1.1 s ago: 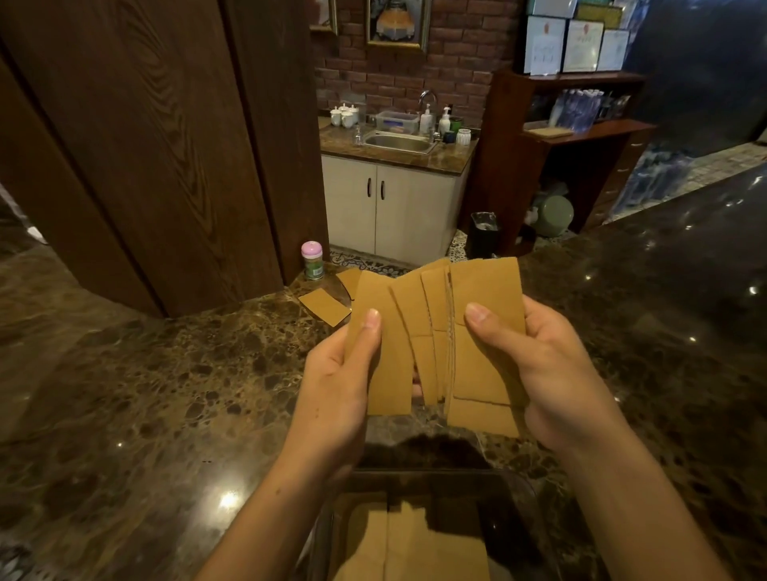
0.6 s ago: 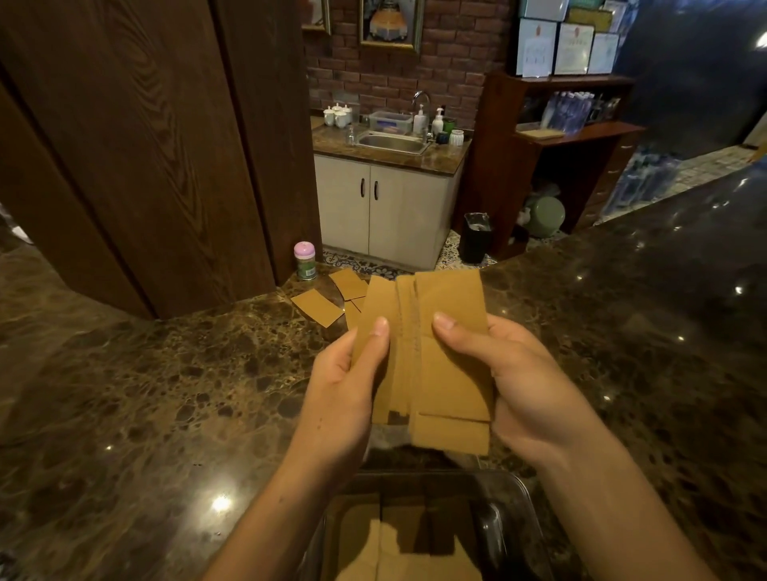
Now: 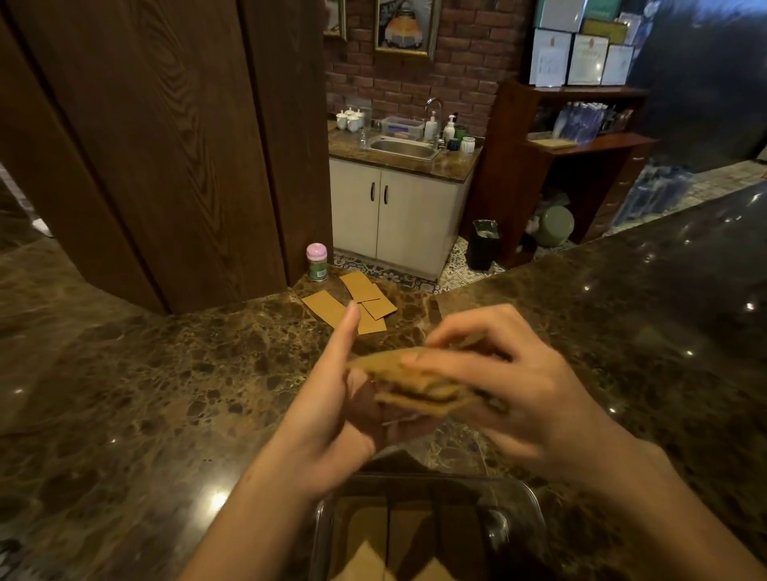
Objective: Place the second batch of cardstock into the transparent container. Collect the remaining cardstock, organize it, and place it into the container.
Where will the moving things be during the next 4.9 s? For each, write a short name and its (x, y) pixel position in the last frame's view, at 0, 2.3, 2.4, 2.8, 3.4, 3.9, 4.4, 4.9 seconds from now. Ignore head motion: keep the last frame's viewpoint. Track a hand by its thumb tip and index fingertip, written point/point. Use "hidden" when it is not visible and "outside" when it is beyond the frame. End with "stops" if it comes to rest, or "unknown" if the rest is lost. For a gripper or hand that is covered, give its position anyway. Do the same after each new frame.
stack of brown cardstock: (419, 381) hidden hidden hidden outside outside (408, 573) (390, 564)

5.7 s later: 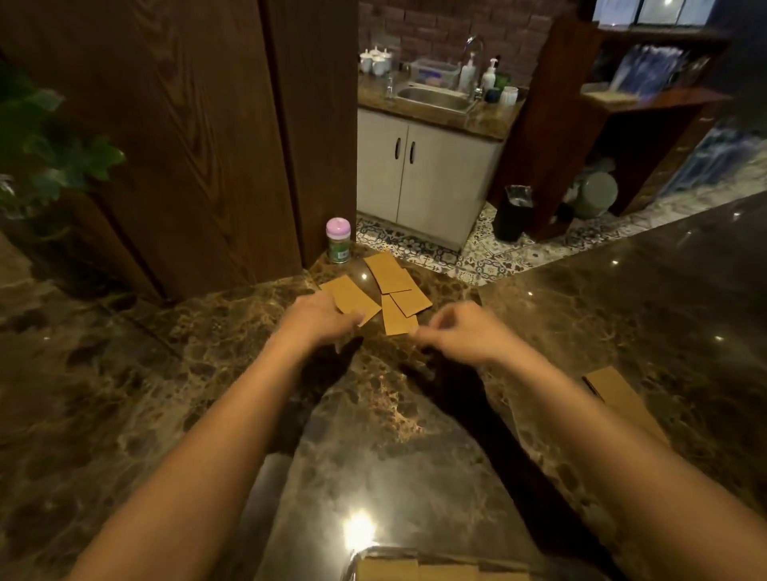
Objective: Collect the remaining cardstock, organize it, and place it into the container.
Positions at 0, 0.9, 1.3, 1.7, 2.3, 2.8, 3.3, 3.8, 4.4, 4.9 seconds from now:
bunch of brown cardstock pieces: (386, 295) (394, 287) (434, 343) (432, 422) (523, 496) (523, 484) (536, 479) (544, 469) (552, 478) (561, 493)
left hand: (366, 313)/(340, 319) (374, 278)/(372, 267) (416, 312)/(426, 291) (449, 361)/(443, 300) (541, 474)/(557, 458) (530, 492)/(523, 439) (519, 485)/(488, 413) (538, 497)/(508, 424) (534, 463)/(519, 422) (537, 485)/(530, 441)
right hand: (406, 331)/(430, 347) (405, 283)/(405, 282) (452, 333)/(434, 317) outside/(441, 430) outside/(531, 437) (594, 454)/(622, 367) (611, 491)/(603, 448) (592, 478)/(580, 432) (577, 480)/(579, 444) (622, 469)/(617, 436)

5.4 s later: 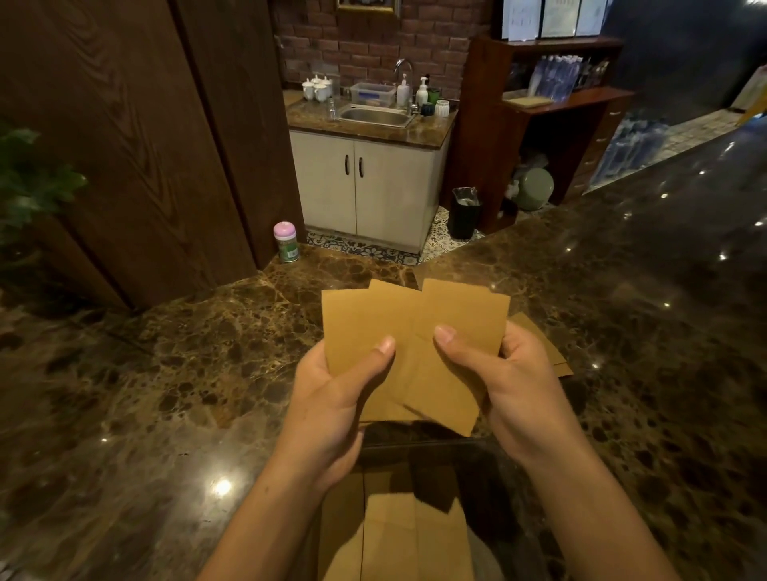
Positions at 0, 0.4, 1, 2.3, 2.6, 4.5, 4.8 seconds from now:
bunch of brown cardstock pieces: (415, 351) (414, 353) (383, 365) (417, 349) (420, 348) (405, 386) (420, 436)
left hand: (387, 347)/(388, 324) (393, 352)/(387, 329) (387, 362)/(387, 335) (370, 334)/(388, 311) (383, 343)/(397, 320) (393, 348)/(422, 340) unknown
right hand: (444, 332)/(442, 307) (446, 332)/(437, 306) (451, 419)/(410, 389) (445, 337)/(434, 310) (440, 326)/(432, 297) (396, 385)/(411, 322) unknown

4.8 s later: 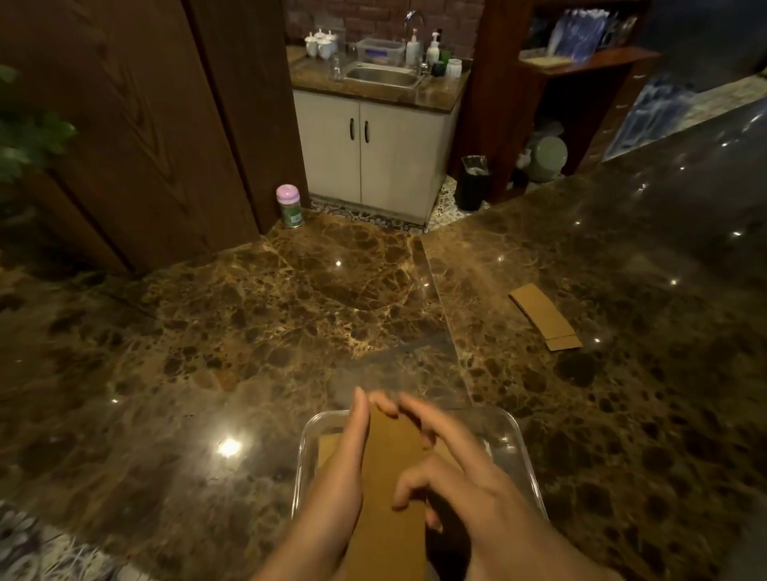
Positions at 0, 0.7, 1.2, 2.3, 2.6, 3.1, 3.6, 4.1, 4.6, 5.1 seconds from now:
bunch of brown cardstock pieces: (428, 400) (460, 515) (443, 491) (437, 463) stops
thin stack of brown cardstock: (545, 317) (545, 317) (545, 317) (538, 306) (535, 299) (488, 307) (471, 286) (478, 309) (464, 337) (471, 483)

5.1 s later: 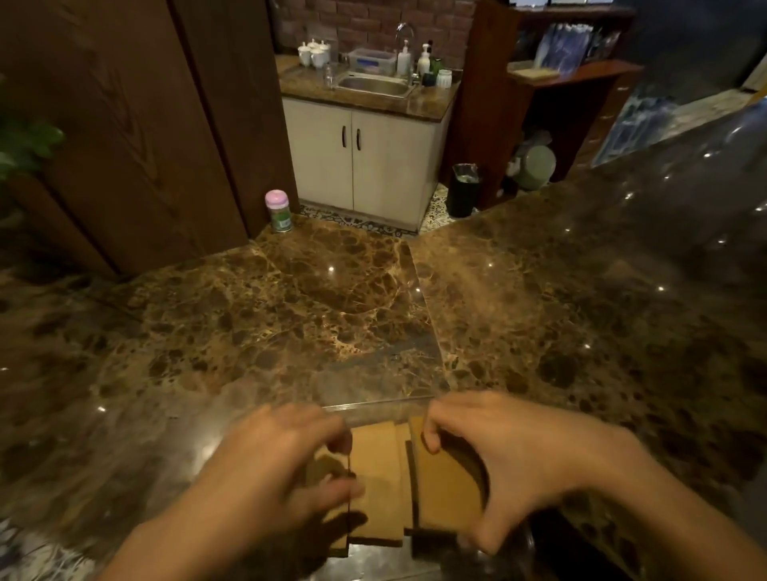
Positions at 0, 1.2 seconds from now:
thin stack of brown cardstock: (446, 477) (412, 448)
left hand: (365, 507)/(346, 465) (305, 547)/(334, 482)
right hand: (467, 544)/(430, 454) (403, 503)/(395, 419)

